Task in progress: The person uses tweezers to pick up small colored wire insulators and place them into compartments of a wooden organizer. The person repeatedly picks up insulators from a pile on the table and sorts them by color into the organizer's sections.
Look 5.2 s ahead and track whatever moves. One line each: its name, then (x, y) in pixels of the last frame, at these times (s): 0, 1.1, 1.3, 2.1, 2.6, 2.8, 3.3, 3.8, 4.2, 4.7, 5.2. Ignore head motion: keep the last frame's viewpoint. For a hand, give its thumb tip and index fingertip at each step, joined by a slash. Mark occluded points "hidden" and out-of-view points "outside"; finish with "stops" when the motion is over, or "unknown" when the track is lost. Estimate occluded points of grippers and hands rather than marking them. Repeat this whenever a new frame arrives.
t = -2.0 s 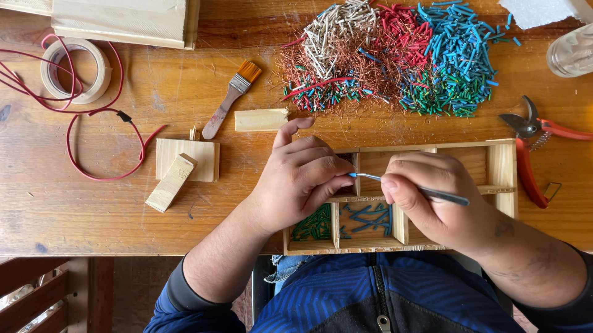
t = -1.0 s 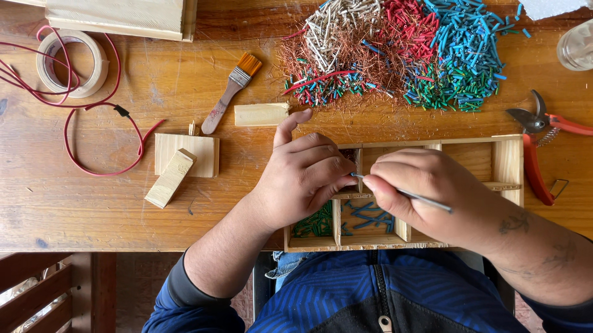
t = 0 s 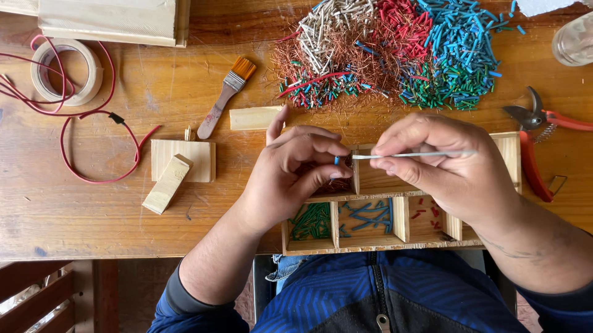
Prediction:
metal tweezers: (413, 154) (402, 166) (401, 167) (409, 165) (416, 172) (409, 183) (403, 200) (424, 188) (424, 187) (368, 206) (373, 214)
long blue wire insulator: (336, 160) (342, 172) (344, 174) (351, 180) (351, 176) (346, 173) (348, 182) (343, 168) (325, 162) (324, 166) (327, 171)
left hand: (344, 174)/(345, 159) (348, 179)/(347, 174) (348, 179)/(347, 174) (357, 194)/(354, 176) (355, 185)/(350, 175) (349, 180)/(346, 174) (353, 187)/(351, 182) (346, 172)/(347, 163) (332, 164)/(325, 155) (332, 170)/(328, 167) (324, 166)/(321, 164)
right hand: (381, 168)/(386, 160) (373, 175)/(379, 173) (373, 178)/(379, 174) (395, 168)/(363, 177) (387, 164)/(370, 159) (380, 173)/(400, 189) (369, 193)/(396, 201) (388, 176)/(405, 191) (391, 176)/(385, 184) (333, 198)/(332, 171) (335, 183)/(353, 189)

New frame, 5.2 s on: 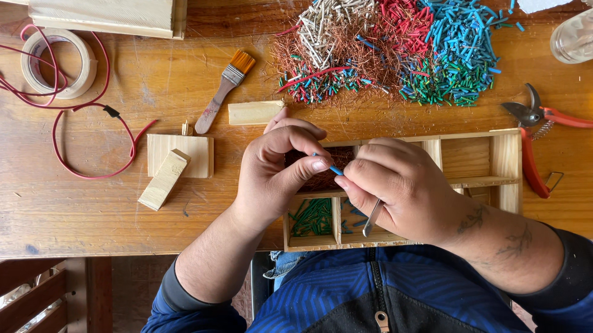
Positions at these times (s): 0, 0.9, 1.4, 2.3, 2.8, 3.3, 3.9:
metal tweezers: (377, 209) (385, 222) (381, 230) (364, 209) (360, 196) (387, 179) (407, 192)
long blue wire insulator: (330, 166) (328, 179) (321, 186) (260, 141) (281, 140) (309, 146) (337, 165)
left hand: (327, 161)/(324, 159) (338, 192)/(335, 184) (343, 195)/(330, 207) (280, 134)/(272, 161) (298, 135)/(287, 158) (320, 150)/(317, 155) (337, 171)/(345, 168)
right hand: (339, 179)/(356, 185) (345, 195)/(351, 190) (341, 199)/(356, 204) (343, 185)/(362, 191) (336, 181)/(348, 182) (359, 159)/(352, 156) (351, 173)/(352, 166)

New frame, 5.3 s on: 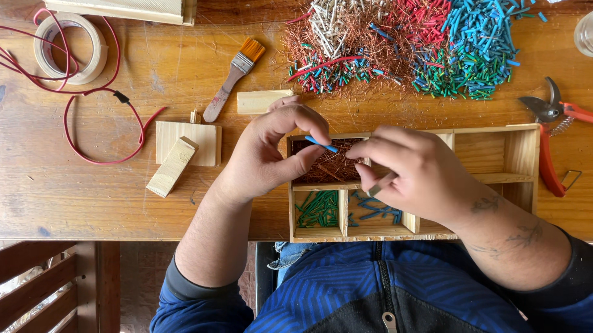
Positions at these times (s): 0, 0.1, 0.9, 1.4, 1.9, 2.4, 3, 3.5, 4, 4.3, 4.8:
metal tweezers: (385, 180) (396, 181) (400, 161) (397, 161) (383, 169) (401, 165) (436, 174) (425, 178) (425, 121) (376, 169) (375, 167)
long blue wire insulator: (322, 144) (324, 147) (336, 154) (331, 150) (312, 130) (328, 150) (346, 172) (351, 170) (332, 174) stops
left hand: (324, 146)/(326, 145) (328, 150)/(329, 150) (341, 163)/(340, 154) (337, 157)/(336, 152) (313, 132)/(315, 129) (325, 157)/(311, 154) (342, 174)/(359, 167) (348, 179)/(348, 168) (326, 135)/(328, 127) (316, 123)/(318, 119) (318, 124)/(322, 121)
right hand: (363, 164)/(351, 157) (358, 163)/(355, 154) (377, 163)/(369, 136) (375, 158)/(354, 133) (357, 168)/(343, 150) (377, 166)/(365, 159) (403, 177)/(403, 165) (389, 181)/(398, 171) (395, 132)/(404, 125) (356, 177)/(359, 176) (355, 175)/(357, 174)

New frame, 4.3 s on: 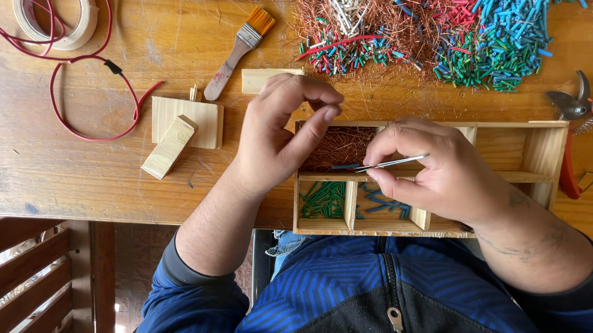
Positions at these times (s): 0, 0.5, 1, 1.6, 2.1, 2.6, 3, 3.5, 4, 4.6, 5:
metal tweezers: (393, 163) (391, 160) (464, 158) (447, 199) (412, 216) (358, 215) (355, 209) (354, 210) (367, 209) (459, 203) (470, 212)
long blue wire insulator: (347, 166) (348, 168) (405, 194) (412, 203) hidden hidden hidden hidden hidden hidden hidden
left hand: (333, 110)/(335, 105) (335, 110)/(339, 107) (334, 102)/(336, 101) (324, 87)/(328, 94) (333, 101)/(337, 107) (328, 103)/(332, 108) (333, 106)/(333, 108) (333, 106)/(334, 106) (329, 106)/(331, 109) (322, 205)/(323, 215) (321, 200)/(321, 209)
right hand: (369, 170)/(374, 170) (368, 167)/(370, 166) (454, 176)/(462, 159) (424, 203)/(425, 202) (405, 224)/(396, 214) (355, 215)/(348, 215) (351, 207)/(345, 208) (356, 207)/(355, 218) (361, 212)/(363, 211) (456, 205)/(475, 202) (469, 215)/(490, 211)

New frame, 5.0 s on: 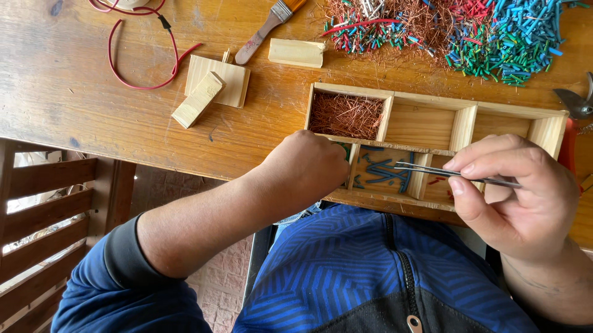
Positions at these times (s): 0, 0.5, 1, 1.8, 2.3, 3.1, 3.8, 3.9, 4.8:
metal tweezers: (456, 174) (466, 179) (473, 177) (482, 157) (540, 83) (522, 55) (575, 40) outside (564, 37)
left hand: (324, 170)/(324, 179) (323, 165)/(326, 176) (309, 163)/(316, 175) (344, 118)/(332, 117) (328, 23)/(334, 29) (343, 38)/(347, 49) (343, 30)/(352, 39) (339, 29)/(350, 36) (342, 32)/(349, 42)
right hand: (454, 178)/(473, 172) (465, 180)/(484, 175) (473, 178)/(493, 172) (478, 157)/(494, 152) (524, 97)/(525, 76) (501, 58)/(510, 54) (560, 34)/(573, 27) (592, 24)/outside (553, 36)/(557, 28)

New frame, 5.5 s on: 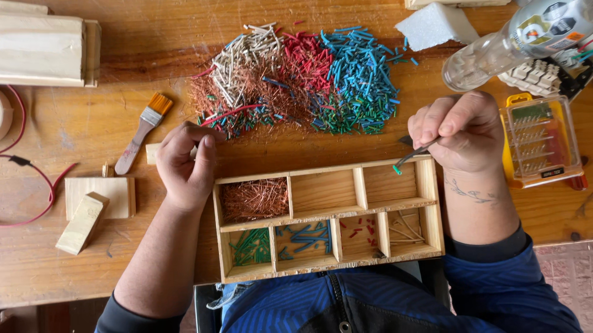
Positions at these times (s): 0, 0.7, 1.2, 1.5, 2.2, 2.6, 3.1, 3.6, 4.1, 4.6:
metal tweezers: (426, 146) (292, 238) (344, 192) (425, 138) (413, 103) (409, 99) (411, 97) (411, 97) (421, 96) (424, 133)
short blue wire insulator: hidden hidden hidden hidden hidden hidden hidden hidden (384, 99) (396, 145)
left hand: (208, 135)/(221, 141) (189, 142)/(209, 143) (189, 148)/(214, 150) (213, 154)/(235, 157) (194, 142)/(217, 150) (196, 142)/(221, 153) (198, 142)/(222, 151) stops
right hand: (450, 142)/(449, 133) (296, 242)/(291, 234) (346, 200)/(354, 187) (428, 138)/(437, 135) (410, 104)/(416, 100) (405, 98)/(412, 96) (410, 96)/(417, 95) (413, 95)/(419, 93) (422, 95)/(427, 92) (435, 133)/(441, 125)

